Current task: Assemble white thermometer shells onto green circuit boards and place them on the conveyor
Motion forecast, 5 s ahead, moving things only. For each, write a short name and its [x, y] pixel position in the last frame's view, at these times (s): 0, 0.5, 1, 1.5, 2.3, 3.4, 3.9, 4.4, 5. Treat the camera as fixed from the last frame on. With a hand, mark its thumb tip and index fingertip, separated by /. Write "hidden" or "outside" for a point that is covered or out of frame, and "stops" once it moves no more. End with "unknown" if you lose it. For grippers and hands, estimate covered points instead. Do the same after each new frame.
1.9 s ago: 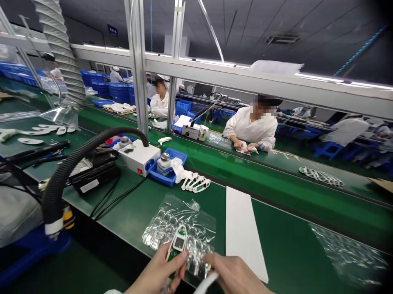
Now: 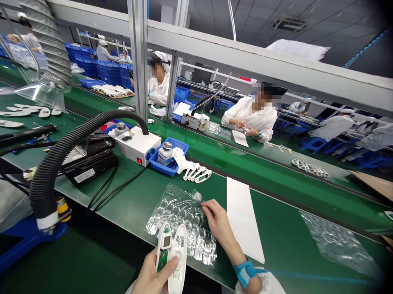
white thermometer body with green circuit board: [163, 249] [163, 249] [158, 252] [163, 256] [162, 254] [150, 258] [46, 262] [37, 271] [37, 263]
white thermometer front shell with buttons: [178, 259] [179, 259] [174, 260] [179, 265] [180, 265] [168, 268] [95, 259] [59, 260] [64, 258]
left hand: [182, 251]/[178, 256] [182, 252]/[176, 260] [177, 255]/[171, 263] [183, 261]/[176, 269] [185, 257]/[176, 263] [171, 263]/[166, 260] [36, 246]/[64, 246] [23, 256]/[49, 266] [25, 248]/[52, 257]
right hand: [204, 204]/[200, 206] [208, 189]/[202, 192] [206, 206]/[193, 196] [203, 214]/[200, 220] [200, 228]/[202, 239] [170, 252]/[171, 252] [99, 237]/[93, 253] [58, 239]/[49, 264] [68, 237]/[58, 265]

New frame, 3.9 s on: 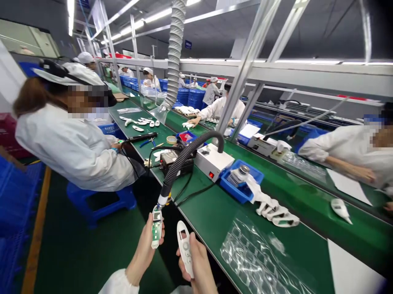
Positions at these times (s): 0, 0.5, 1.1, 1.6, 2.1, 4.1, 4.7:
white thermometer body with green circuit board: [157, 228] [152, 231] [153, 226] [163, 253] [178, 264] hidden outside
white thermometer front shell with buttons: [185, 248] [163, 232] [167, 232] [192, 265] [204, 280] hidden outside
left hand: [156, 214]/[163, 222] [148, 216]/[156, 232] [151, 212]/[158, 226] [163, 233]/[172, 242] [181, 243]/[189, 246] unknown
right hand: [191, 230]/[179, 241] [165, 216]/[157, 231] [172, 218]/[161, 235] [199, 252]/[183, 257] [214, 273]/[195, 271] outside outside

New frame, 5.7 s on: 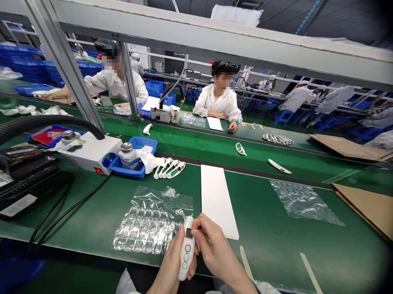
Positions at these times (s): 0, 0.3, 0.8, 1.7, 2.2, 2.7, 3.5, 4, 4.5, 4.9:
white thermometer body with green circuit board: [185, 249] [184, 250] [184, 253] [182, 227] [181, 179] [200, 156] [202, 140] stops
white thermometer front shell with buttons: [187, 247] [186, 249] [186, 253] [182, 224] [181, 178] [200, 155] [202, 140] stops
white thermometer shell with display window: [176, 170] [176, 170] [176, 170] [176, 170] [176, 170] [176, 170] [176, 170] [176, 170] [176, 170] [183, 165]
left hand: [183, 223]/[197, 251] [182, 223]/[197, 251] [189, 230]/[197, 251] [175, 235]/[179, 222] unknown
right hand: [195, 228]/[194, 239] [195, 229]/[194, 238] [194, 230]/[194, 241] [191, 201]/[192, 210] [185, 188]/[191, 185] [201, 163]/[204, 167] [210, 181]/[207, 180] [236, 174]/[234, 178] [232, 179]/[229, 181] [232, 179]/[228, 181]

